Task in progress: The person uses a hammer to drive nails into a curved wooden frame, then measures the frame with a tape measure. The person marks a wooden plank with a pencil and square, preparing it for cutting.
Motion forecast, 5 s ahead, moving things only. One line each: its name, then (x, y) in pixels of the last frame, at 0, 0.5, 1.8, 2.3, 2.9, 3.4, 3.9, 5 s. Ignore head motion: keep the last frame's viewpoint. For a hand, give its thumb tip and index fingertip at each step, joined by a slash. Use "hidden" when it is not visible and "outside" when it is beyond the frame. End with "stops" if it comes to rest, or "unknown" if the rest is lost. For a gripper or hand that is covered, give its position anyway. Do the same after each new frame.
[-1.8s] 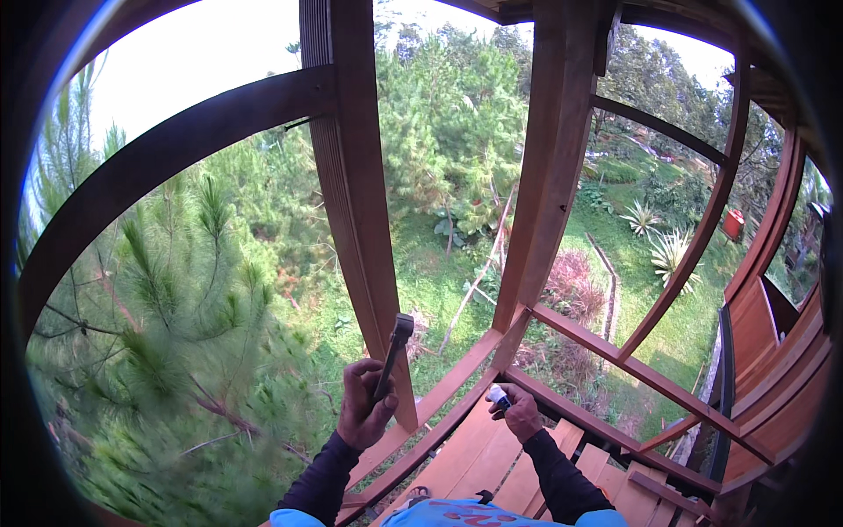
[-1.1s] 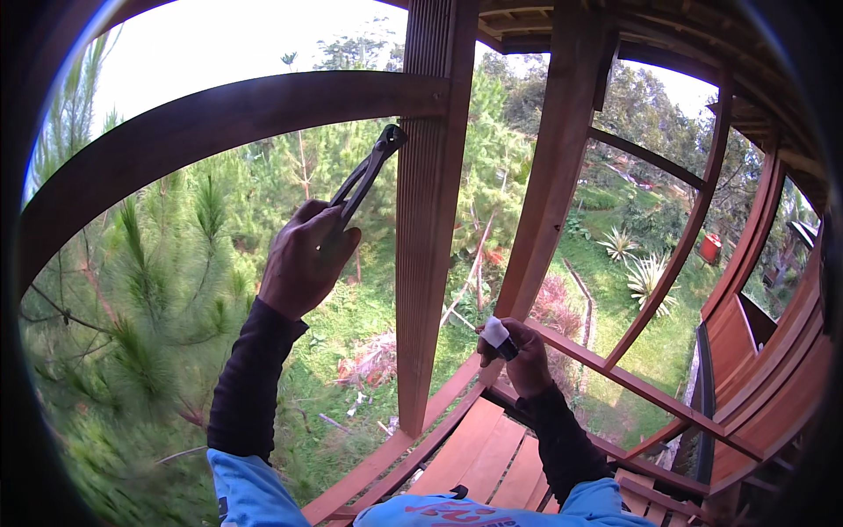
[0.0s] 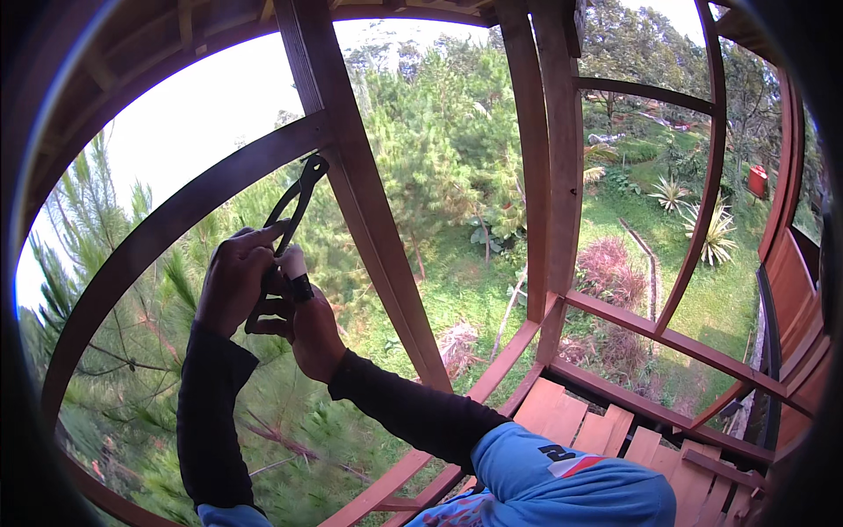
black metal pincers: (295, 206) (291, 210) (309, 194) (306, 202) (307, 200) (319, 376) (469, 455) (502, 481)
bent metal nail: (312, 155) (312, 155) (312, 155) (312, 155) (309, 155) (293, 348) (443, 434) hidden
left hand: (270, 245)/(288, 236) (244, 238)/(236, 238) (264, 239)/(262, 237) (236, 273)/(221, 251) (110, 254)/(103, 233) (131, 252)/(119, 229) (146, 273)/(126, 237) (147, 292)/(126, 251)
right hand: (297, 253)/(261, 269) (279, 257)/(259, 269) (282, 235)/(281, 223) (279, 229)/(271, 220) (270, 246)/(268, 239) (334, 415)/(327, 410) (467, 475)/(468, 478) (506, 503)/(499, 504)

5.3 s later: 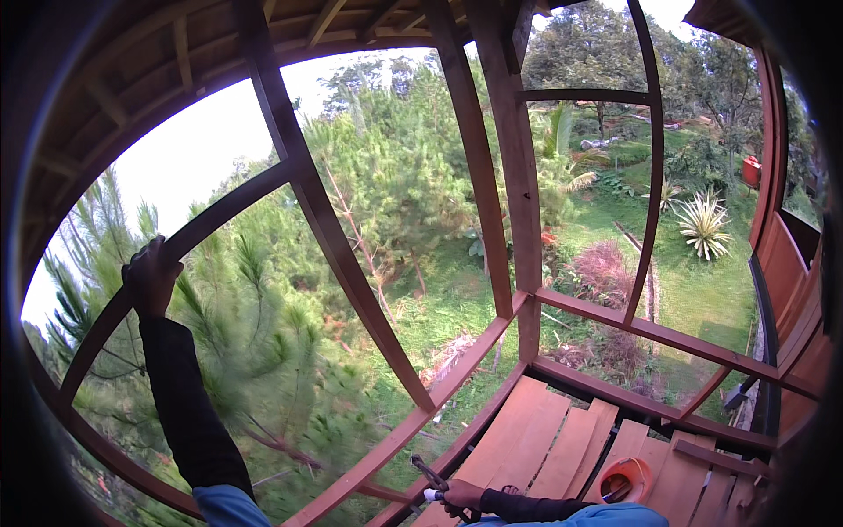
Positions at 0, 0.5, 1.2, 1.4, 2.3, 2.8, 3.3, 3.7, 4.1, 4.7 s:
black metal pincers: (432, 477) (429, 494) (440, 471) (445, 467) (459, 450) (453, 462) (388, 516) outside outside outside
left hand: (177, 265)/(163, 238) (176, 263)/(163, 236) (178, 262)/(164, 235) (180, 262)/(166, 234) (181, 260)/(166, 233) (221, 376)/(200, 361) outside outside outside outside
right hand: (440, 498)/(436, 499) (437, 512)/(436, 515) (444, 488)/(448, 493) (447, 485)/(451, 489) (465, 466)/(462, 470) (474, 474)/(466, 476) (408, 525)/(414, 525) outside outside (366, 522)/outside

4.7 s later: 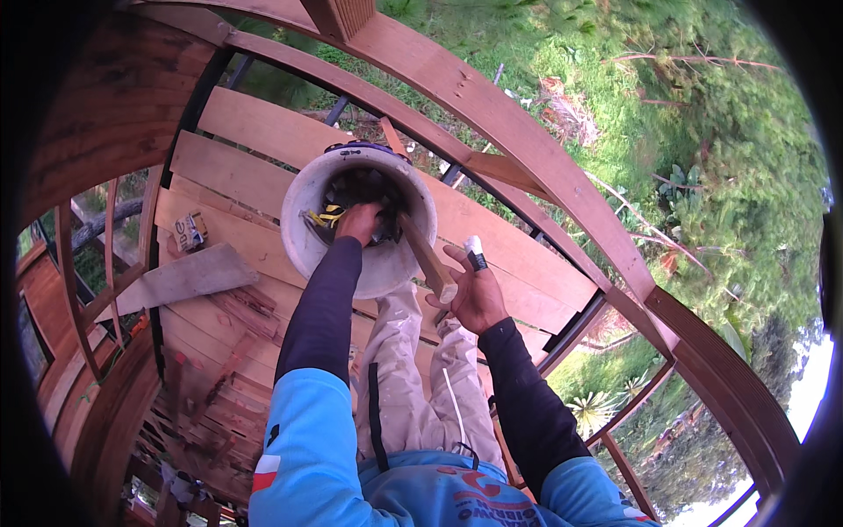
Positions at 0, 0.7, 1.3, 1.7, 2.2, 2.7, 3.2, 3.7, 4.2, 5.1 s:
black metal pincers: (379, 291) (375, 270) stops
wooden-handled hatchet: (420, 249) (406, 272) (485, 335) (481, 324) (571, 368) (607, 381) (740, 428) hidden hidden hidden
left hand: (380, 219)/(383, 209) (361, 213)/(356, 206) unknown
right hand: (474, 247)/(442, 252) (412, 344)/(417, 312) (510, 423)/(503, 407) (527, 379)/(519, 368) (567, 442)/(571, 429) (595, 473)/(605, 455) (707, 503)/(715, 492) unknown

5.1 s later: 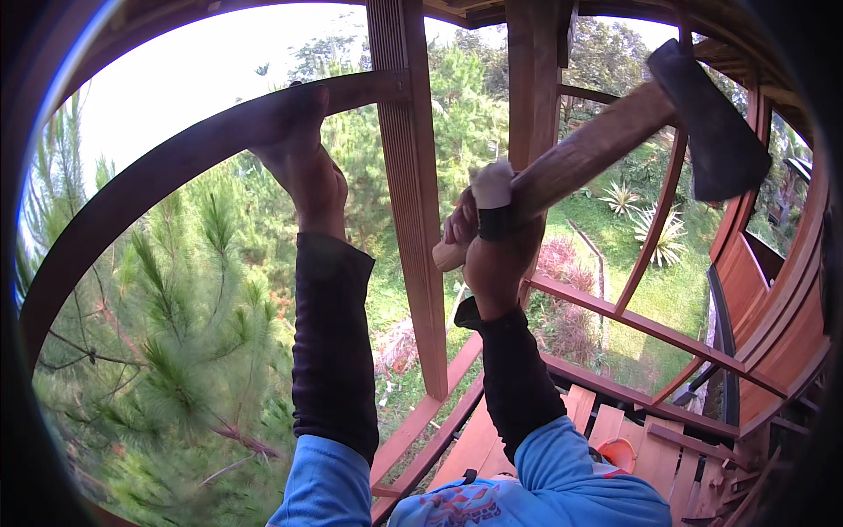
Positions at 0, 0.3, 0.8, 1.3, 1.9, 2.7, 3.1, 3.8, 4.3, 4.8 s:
wooden-handled hatchet: (599, 145) (442, 184) (436, 181) (445, 191) (447, 397) (470, 484) outside outside outside outside
left hand: (324, 96)/(274, 93) (331, 95)/(286, 94) (329, 91)/(276, 91) (321, 92)/(275, 95) (303, 113)/(282, 104) outside outside outside outside outside
right hand: (491, 186)/(490, 194) (417, 212)/(425, 228) (413, 215)/(412, 227) (424, 233)/(427, 247) (460, 435)/(453, 431) (498, 489)/(500, 486) outside outside outside outside/(463, 525)

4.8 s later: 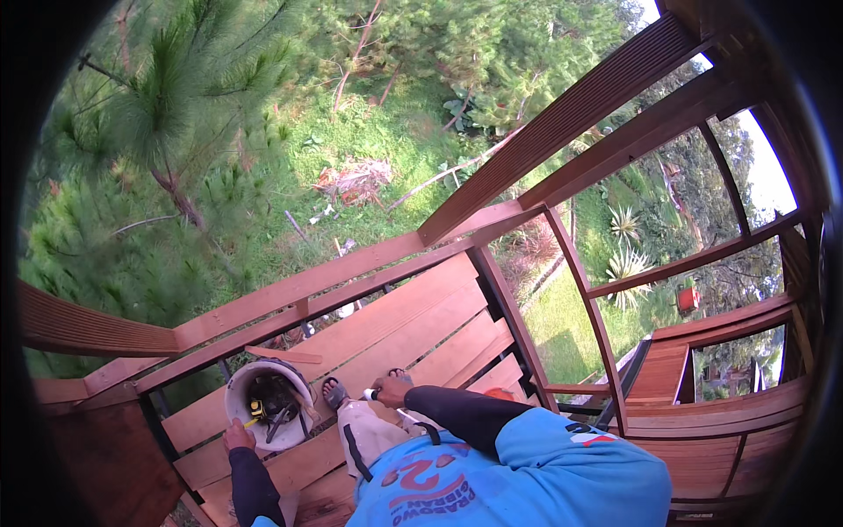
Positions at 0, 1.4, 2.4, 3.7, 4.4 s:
yellow and black tape measure: (254, 410) (296, 415) (285, 426) (457, 374) (476, 313)
left hand: (243, 430)/(238, 425) outside unknown
right hand: (378, 394)/(373, 386) (293, 405)/(285, 418) (253, 487)/(248, 489) (587, 277)/(580, 274) (586, 243)/(584, 251)

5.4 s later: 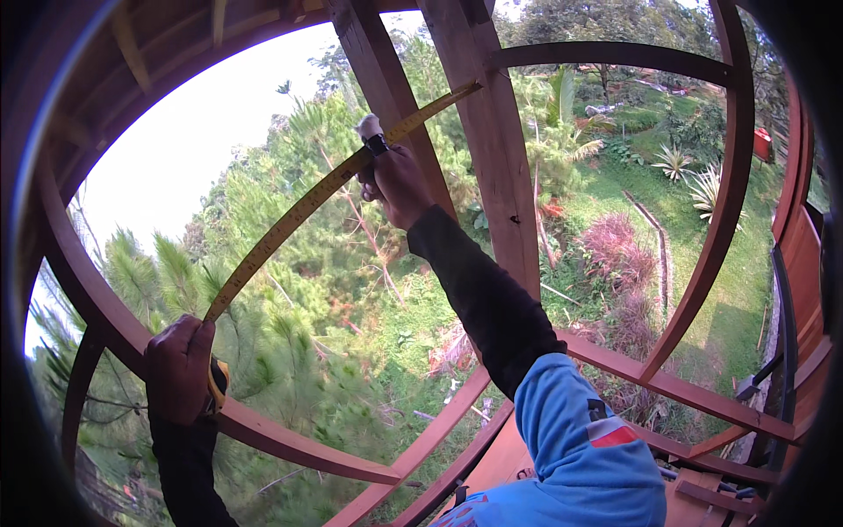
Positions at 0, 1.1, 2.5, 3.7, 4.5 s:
yellow and black tape measure: (215, 382) (222, 289) (237, 273) (307, 209) (301, 199)
left hand: (205, 325)/(198, 346) (196, 234)/(183, 262) (212, 218)/(198, 246) (319, 147)/(298, 171) (318, 142)/(297, 163)
right hand: (368, 131)/(366, 166) (379, 87)/(367, 118) (375, 91)/(362, 109) (413, 161)/(411, 183) (412, 170)/(414, 196)

